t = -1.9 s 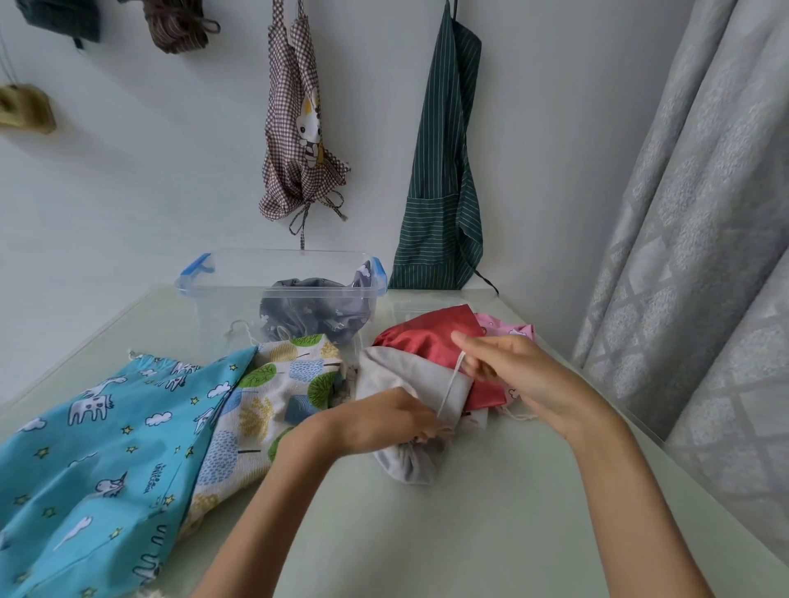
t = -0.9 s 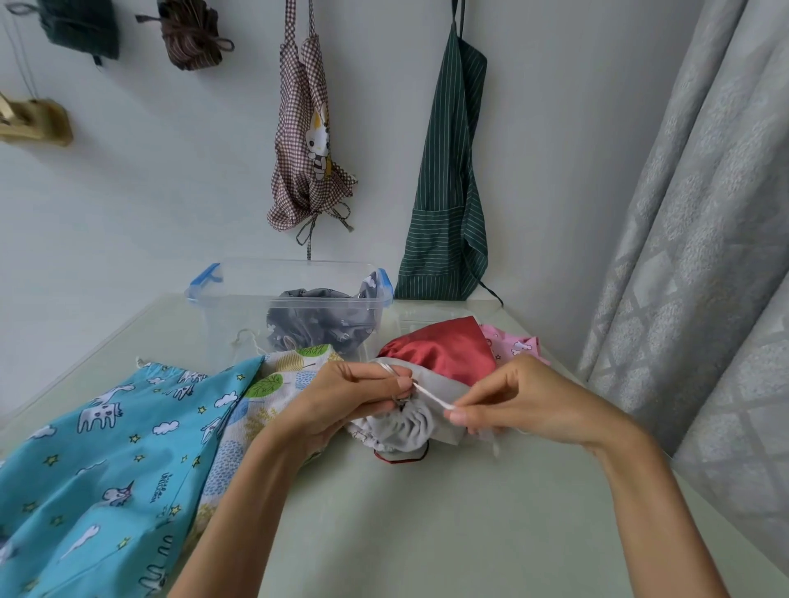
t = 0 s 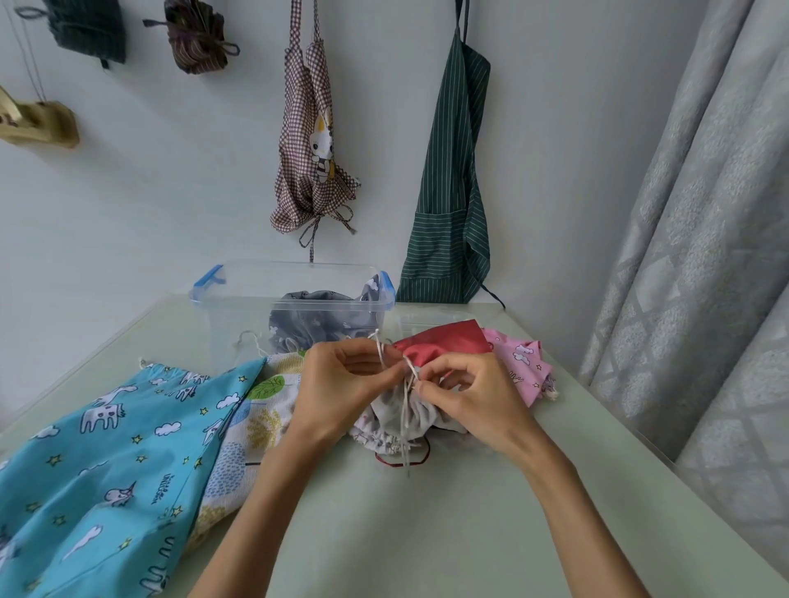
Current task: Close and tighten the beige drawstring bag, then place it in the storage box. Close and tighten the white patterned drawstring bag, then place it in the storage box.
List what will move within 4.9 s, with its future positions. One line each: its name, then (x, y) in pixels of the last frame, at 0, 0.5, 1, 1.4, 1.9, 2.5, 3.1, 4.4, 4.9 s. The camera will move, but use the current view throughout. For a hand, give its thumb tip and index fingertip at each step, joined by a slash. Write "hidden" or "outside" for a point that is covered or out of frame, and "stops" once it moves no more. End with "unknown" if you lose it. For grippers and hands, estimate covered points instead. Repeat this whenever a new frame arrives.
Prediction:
beige drawstring bag: (407, 411) (413, 408) (410, 404) (411, 404) (399, 418) (420, 421) (393, 324) (318, 327) (318, 327)
white patterned drawstring bag: (374, 438) (374, 438) (374, 438) (374, 438) (374, 438) (374, 438) (374, 438) (365, 410) (378, 399)
left hand: (406, 369)/(405, 361) (425, 359)/(411, 363) (388, 359)/(373, 383) (363, 346)/(369, 367) (369, 375)/(331, 405) (386, 434)/(418, 356) (354, 334)/(355, 309) (336, 371)/(348, 362) (363, 409)/(347, 398)
right hand: (414, 387)/(413, 388) (420, 374)/(410, 363) (446, 369)/(442, 376) (444, 378)/(435, 386) (403, 441)/(417, 401) (418, 441)/(443, 392) (411, 318)/(399, 283) (382, 383)/(370, 377) (414, 415)/(412, 415)

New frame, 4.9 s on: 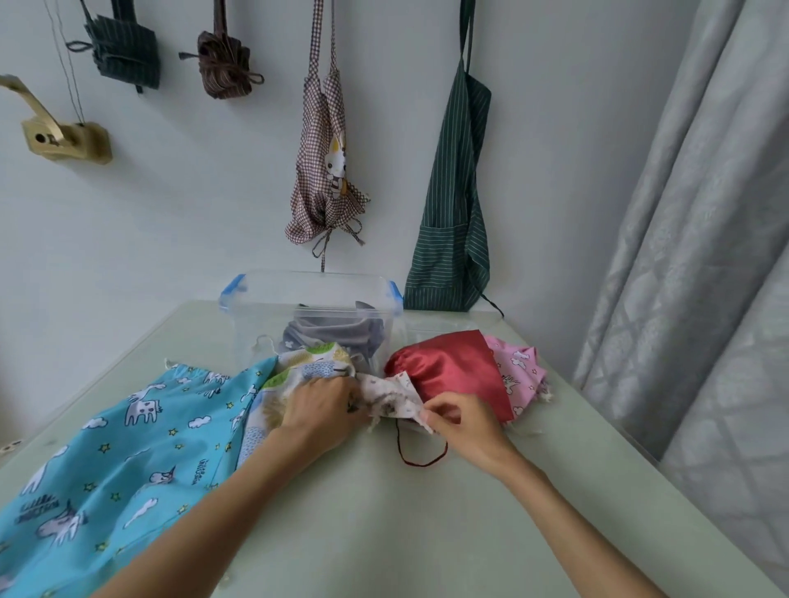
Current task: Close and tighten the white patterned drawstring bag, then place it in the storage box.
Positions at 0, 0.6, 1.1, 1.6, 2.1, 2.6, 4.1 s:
white patterned drawstring bag: (390, 397) (416, 423) (415, 440) (408, 437) (408, 429) (403, 440) (389, 378)
left hand: (375, 407)/(359, 397) (394, 426)/(405, 434) (360, 462)/(359, 471) (343, 477)/(349, 446) (415, 462)/(408, 479) (398, 478)/(381, 471) (355, 321)/(371, 325)
right hand: (421, 412)/(418, 413) (470, 471)/(454, 455) (503, 477)/(501, 484) (510, 476)/(502, 451) (445, 463)/(447, 475) (441, 488)/(467, 520) (418, 343)/(413, 318)

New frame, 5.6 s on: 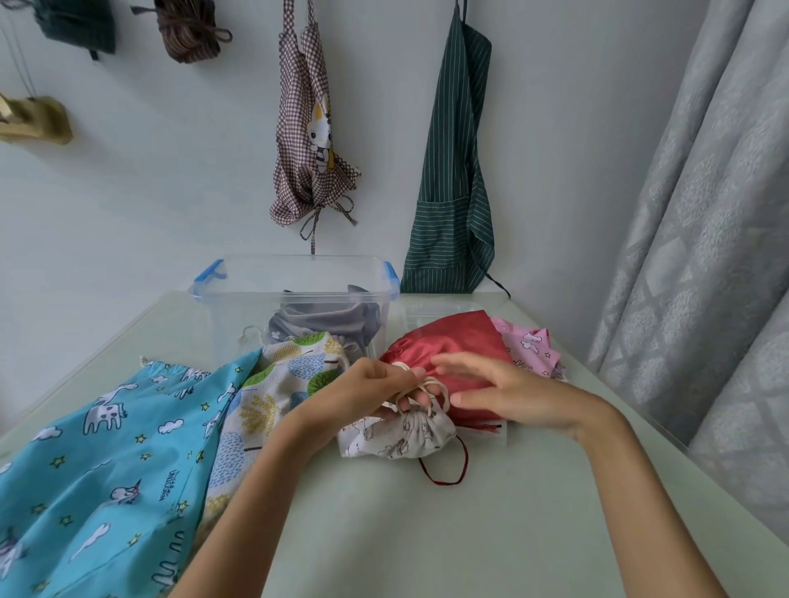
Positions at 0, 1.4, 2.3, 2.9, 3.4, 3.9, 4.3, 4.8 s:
white patterned drawstring bag: (397, 432) (395, 409) (397, 405) (388, 372) (388, 389) (396, 388) (405, 441) (408, 447)
left hand: (429, 369)/(434, 406) (418, 351)/(416, 343) (412, 343)/(420, 352) (384, 313)/(392, 328) (371, 325)/(389, 327) (372, 312)/(391, 321) (438, 390)/(437, 423) (435, 387)/(432, 418)
right hand: (441, 398)/(419, 366) (422, 344)/(405, 358) (426, 329)/(435, 369) (494, 303)/(498, 321) (467, 315)/(481, 338) (468, 322)/(480, 345) (453, 316)/(464, 348) (433, 401)/(417, 362)

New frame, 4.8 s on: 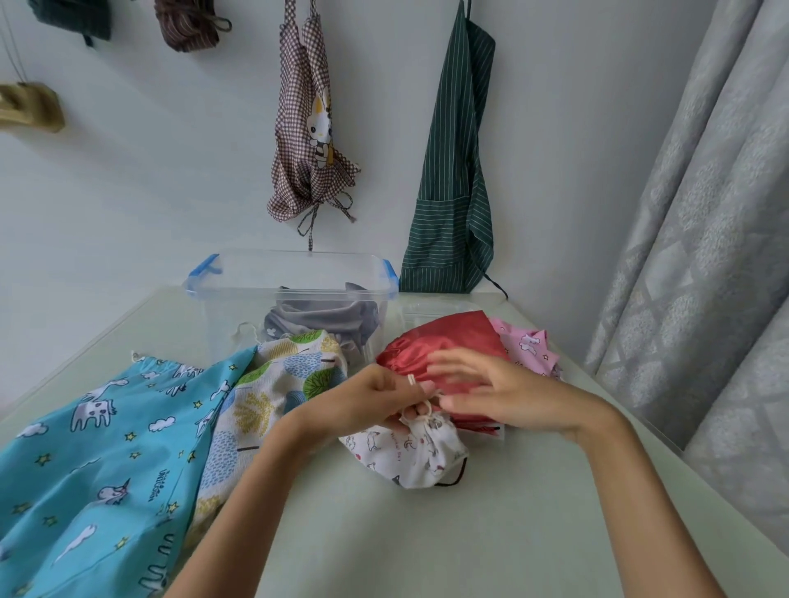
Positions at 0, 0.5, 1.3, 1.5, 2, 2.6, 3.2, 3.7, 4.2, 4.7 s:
white patterned drawstring bag: (407, 449) (404, 446) (403, 418) (404, 418) (408, 422) (417, 402) (418, 418) (419, 419) (382, 287) (317, 308)
left hand: (435, 388)/(432, 420) (433, 387)/(439, 405) (416, 379)/(412, 362) (407, 363)/(400, 353) (418, 344)/(405, 346) (405, 323)/(393, 341) (406, 342)/(396, 355) (424, 386)/(416, 311) (355, 232)/(357, 234) (283, 264)/(270, 228)
right hand: (433, 402)/(416, 362) (454, 367)/(451, 367) (422, 360)/(403, 362) (421, 356)/(408, 364) (425, 345)/(406, 345) (442, 322)/(439, 327) (444, 345)/(436, 356) (425, 326)/(418, 342) (409, 339)/(402, 324) (367, 275)/(357, 259)

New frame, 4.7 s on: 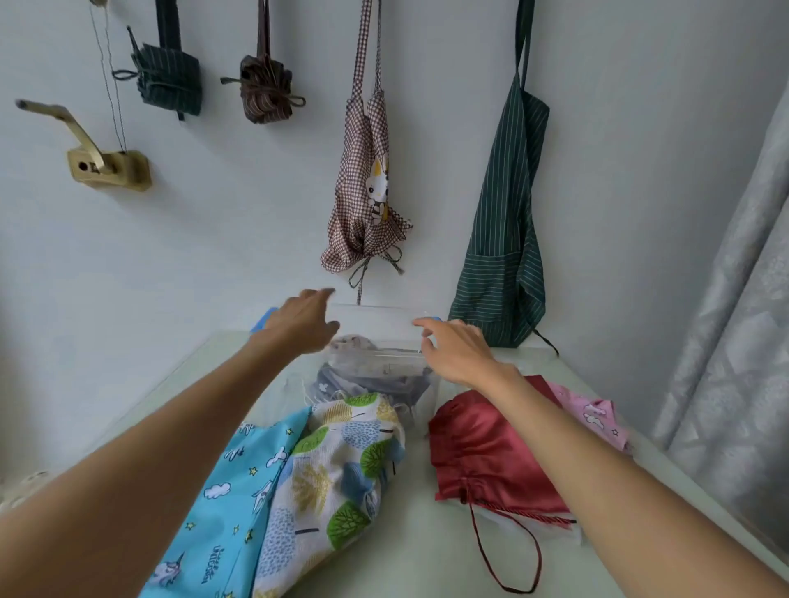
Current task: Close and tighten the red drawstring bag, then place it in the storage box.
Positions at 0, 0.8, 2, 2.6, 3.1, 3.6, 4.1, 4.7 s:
red satin drawstring bag: (493, 454) (517, 440) (546, 516) (549, 595) (590, 595) (579, 588) (573, 584) (578, 597)
left hand: (341, 323)/(329, 286) (420, 425)/(434, 433) (486, 544)/(461, 540) outside (424, 564)/outside outside/(374, 553) outside outside
right hand: (424, 337)/(413, 319) (445, 489)/(453, 464) (695, 571)/(693, 574) outside outside outside outside outside

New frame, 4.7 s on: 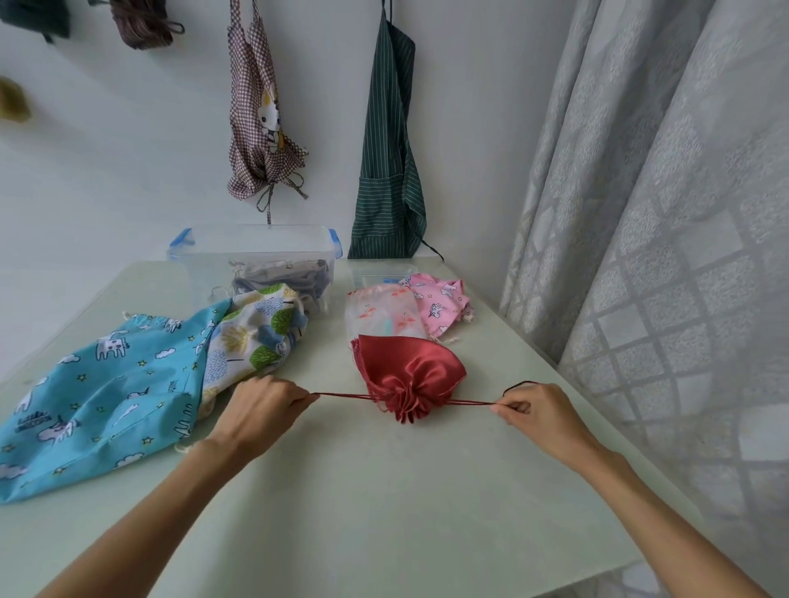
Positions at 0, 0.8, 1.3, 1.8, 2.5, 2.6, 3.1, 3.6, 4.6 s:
red satin drawstring bag: (408, 375) (402, 378) (397, 363) (341, 238) (351, 318) (355, 325) (357, 333) (370, 341) (344, 327)
left hand: (318, 398)/(308, 399) (345, 415)/(349, 429) (344, 343)/(353, 345) (293, 207)/(300, 207) (331, 286)/(343, 299) (340, 294)/(352, 300) (366, 336)/(355, 350) (392, 352)/(386, 373) (350, 297)/(357, 306)
right hand: (494, 410)/(498, 419) (420, 414)/(422, 414) (423, 380)/(426, 390) (379, 228)/(378, 227) (366, 359)/(368, 362) (365, 364)/(368, 367) (385, 317)/(403, 341) (353, 275)/(370, 304) (375, 305)/(373, 305)

